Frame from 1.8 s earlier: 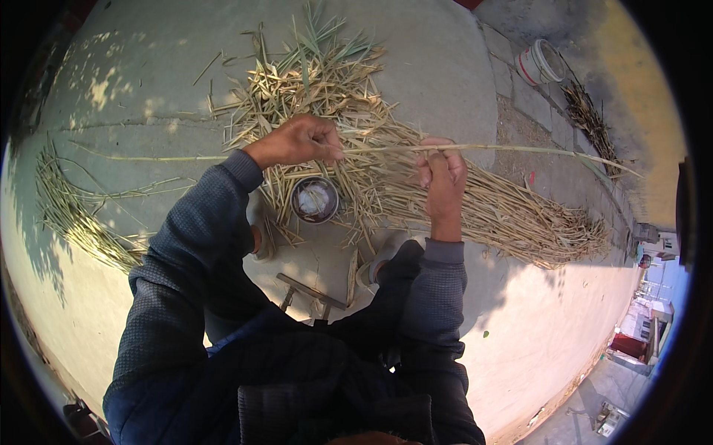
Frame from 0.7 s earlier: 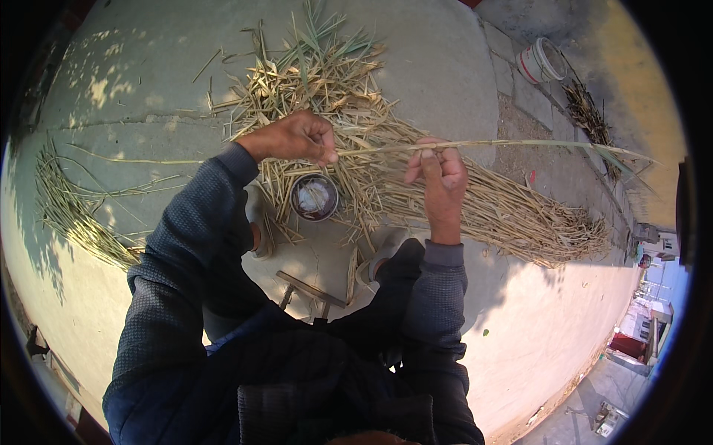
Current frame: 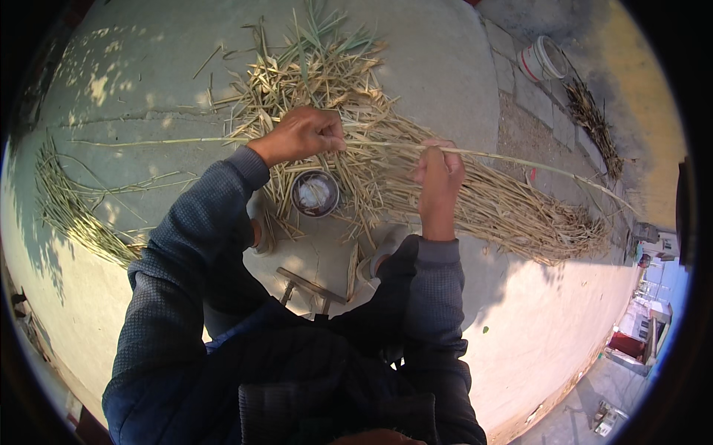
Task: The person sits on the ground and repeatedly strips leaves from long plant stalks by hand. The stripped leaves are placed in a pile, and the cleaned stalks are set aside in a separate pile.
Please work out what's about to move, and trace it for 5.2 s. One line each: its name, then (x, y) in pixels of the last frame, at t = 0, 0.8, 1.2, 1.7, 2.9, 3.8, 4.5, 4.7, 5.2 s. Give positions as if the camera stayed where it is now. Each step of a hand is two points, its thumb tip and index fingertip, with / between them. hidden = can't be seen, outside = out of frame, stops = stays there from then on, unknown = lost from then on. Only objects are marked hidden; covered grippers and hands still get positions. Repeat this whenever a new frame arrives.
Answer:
thin pale green reed stalk: (354, 142) (350, 138) (348, 140) (355, 149) (349, 151) (343, 144) (341, 142) (338, 140) (336, 133)
green reed leaf with sheath: (567, 143) (558, 144) (562, 134) (572, 146) (571, 130) (542, 145) (526, 175) (521, 184) (517, 171)
left hand: (343, 149)/(334, 142) (342, 144)/(327, 144) (342, 147)/(327, 146) (350, 158)/(334, 151) (356, 161)/(344, 156) (338, 153)/(330, 144) (367, 146)/(364, 151) (370, 140)/(367, 142) (324, 97)/(315, 98)
right hand: (428, 147)/(425, 143) (419, 143)/(409, 132) (405, 149)/(396, 139) (398, 148)/(389, 141) (414, 133)/(403, 132) (426, 134)/(418, 137) (424, 140)/(417, 137) (421, 145)/(413, 142) (441, 137)/(430, 138)

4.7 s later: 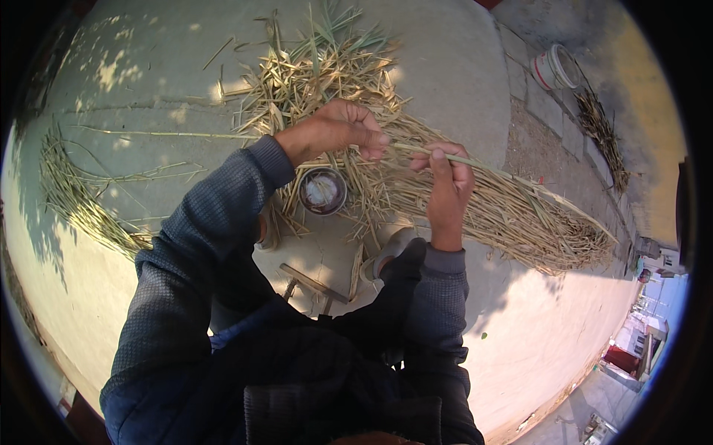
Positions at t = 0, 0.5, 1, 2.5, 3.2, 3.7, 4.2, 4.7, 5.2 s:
thin pale green reed stalk: (351, 140) (349, 132) (322, 142) (308, 130) (243, 135) (224, 122) (276, 162) (306, 157) (297, 161)
green reed leaf with sheath: (533, 196) (529, 182) (517, 142) (508, 149) (501, 144) (499, 153) (502, 134) (484, 144) (439, 137)
left hand: (384, 142)/(380, 144) (339, 95)/(328, 96) (365, 154)/(362, 137) (361, 132)/(347, 122) (366, 150)/(359, 142) (391, 142)/(369, 130) (376, 157)/(363, 148) (341, 161)/(333, 150) (390, 158)/(384, 149)
right hand: (435, 150)/(427, 147) (455, 143)/(444, 143) (448, 136)/(437, 146) (447, 136)/(437, 145) (454, 134)/(445, 143) (461, 133)/(451, 141) (430, 137)/(422, 144) (478, 150)/(470, 143) (427, 141)/(420, 147)

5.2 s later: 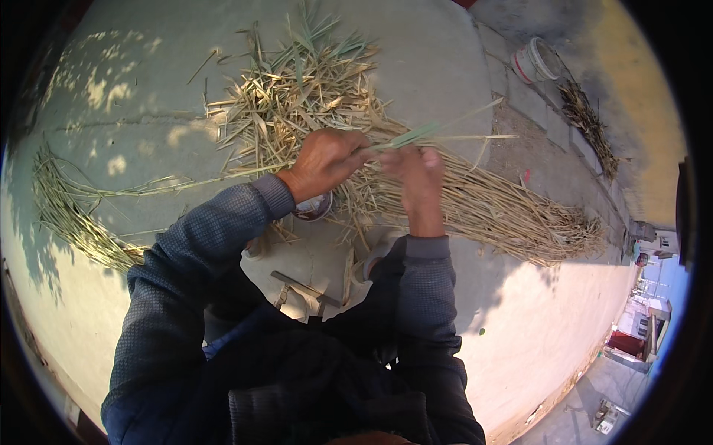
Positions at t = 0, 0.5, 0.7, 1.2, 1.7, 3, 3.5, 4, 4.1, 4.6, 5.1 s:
thin pale green reed stalk: (278, 167) (298, 128) (297, 140) (292, 159) (311, 152) (307, 143) (297, 137) (295, 150) (296, 151) (275, 141) (231, 141)
green reed leaf with sheath: (414, 135) (328, 53) (268, 29) hidden hidden hidden hidden hidden hidden hidden hidden
left hand: (368, 158)/(362, 150) (314, 73)/(313, 82) (272, 54)/(271, 66) (353, 154)/(350, 155) (354, 142)/(353, 147) (356, 143)/(352, 137) (350, 134)/(342, 132) (348, 151)/(339, 148) (355, 156)/(347, 152) (360, 125)/(357, 129) (346, 122)/(339, 128)
right hand: (404, 139)/(398, 146) (425, 133)/(419, 143) (431, 132)/(425, 142) (439, 130)/(433, 140) (403, 136)/(402, 138) (403, 134)/(399, 134) (408, 144)/(403, 154) (423, 137)/(420, 136) (421, 137)/(418, 137) (386, 150)/(385, 151) (381, 128)/(391, 114)

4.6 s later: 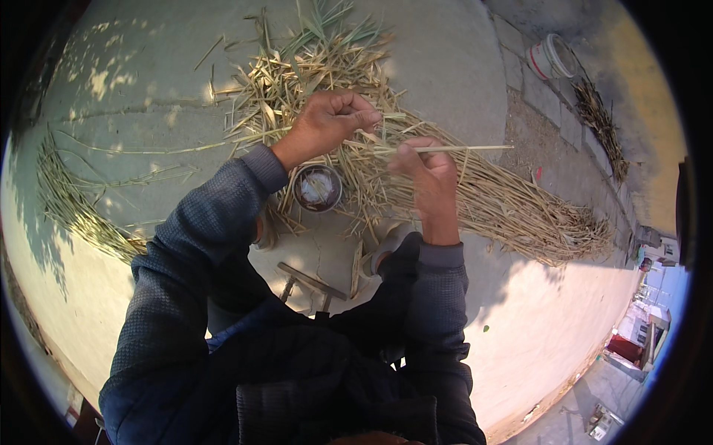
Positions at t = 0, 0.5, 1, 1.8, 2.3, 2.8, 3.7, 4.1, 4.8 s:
thin pale green reed stalk: (284, 133) (237, 133) (181, 153) (124, 194) hidden hidden hidden hidden hidden
thick yellow reed stalk: hidden hidden hidden hidden hidden hidden hidden (448, 193) (505, 146)
left hand: (375, 119)/(372, 122) (360, 115)/(352, 121) (329, 131)/(318, 126) (172, 181)/(164, 175) (199, 164)/(194, 147) (307, 164)/(303, 144) (309, 178)/(311, 161) (311, 187)/(315, 170) (358, 153)/(370, 132)
right hand: (402, 146)/(400, 147) (397, 123)/(408, 107) (421, 117)/(418, 118) (374, 130)/(369, 129) (382, 163)/(382, 161) (317, 203)/(322, 190) (403, 142)/(406, 143) (430, 174)/(428, 175) (461, 123)/(450, 118)

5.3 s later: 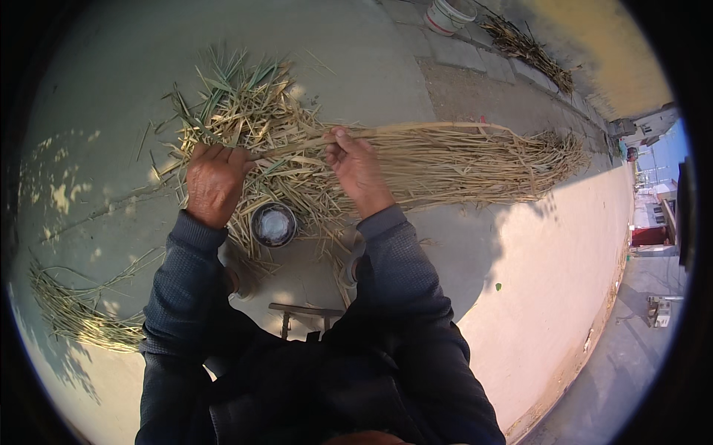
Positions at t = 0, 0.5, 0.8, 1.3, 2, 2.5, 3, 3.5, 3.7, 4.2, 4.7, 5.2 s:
thick yellow reed stalk: (373, 131) (313, 132) (314, 136) (302, 130) (277, 141) (290, 143) (288, 149) (306, 136) (298, 137) (266, 139) (282, 145) (259, 159)
left hand: (249, 166)/(245, 158) (270, 156)/(261, 143) (270, 157)/(254, 153) (241, 154)/(220, 153) (268, 150)/(253, 150) (268, 156)/(251, 156) (263, 164)/(244, 164) (259, 161)/(240, 167) (257, 160)/(236, 158) (241, 156)/(223, 153) (224, 170)/(207, 170) (265, 165)/(251, 161)
right hand: (341, 133)/(334, 133) (343, 123)/(340, 126) (346, 121)/(340, 126) (403, 116)/(398, 122) (353, 129)/(346, 130) (345, 123)/(338, 129) (348, 120)/(341, 128) (350, 115)/(341, 116) (348, 117)/(343, 123) (348, 123)/(344, 128) (355, 117)/(352, 120) (310, 130)/(306, 128)

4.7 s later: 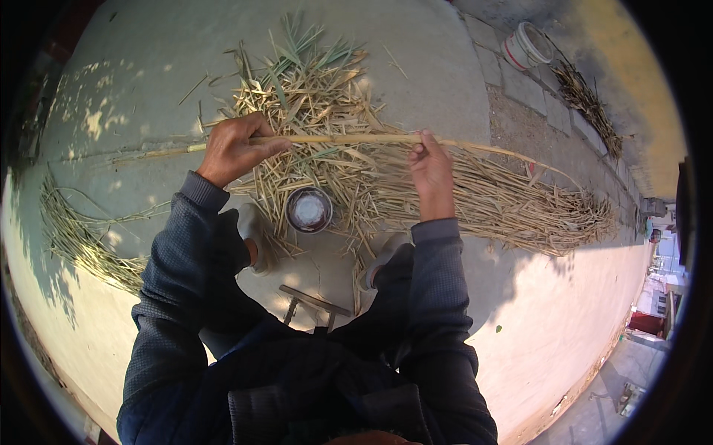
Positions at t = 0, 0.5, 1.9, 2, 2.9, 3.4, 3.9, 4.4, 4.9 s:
thick yellow reed stalk: (351, 138) (325, 146) (345, 135) (353, 138) (379, 136) (381, 135) (363, 140) (348, 125) (339, 135)
left hand: (286, 147)/(266, 141) (331, 155)/(316, 145) (324, 146)/(319, 130) (325, 146)/(318, 134) (329, 150)/(319, 145) (335, 152)/(326, 145) (351, 147)/(335, 155) (313, 135)/(297, 143) (272, 150)/(253, 157)
right hand: (427, 132)/(424, 133) (386, 133)/(380, 128) (429, 127)/(424, 139) (428, 127)/(423, 139) (421, 130)/(409, 122) (426, 125)/(418, 126) (408, 131)/(399, 124) (422, 133)/(419, 134) (457, 130)/(453, 121)

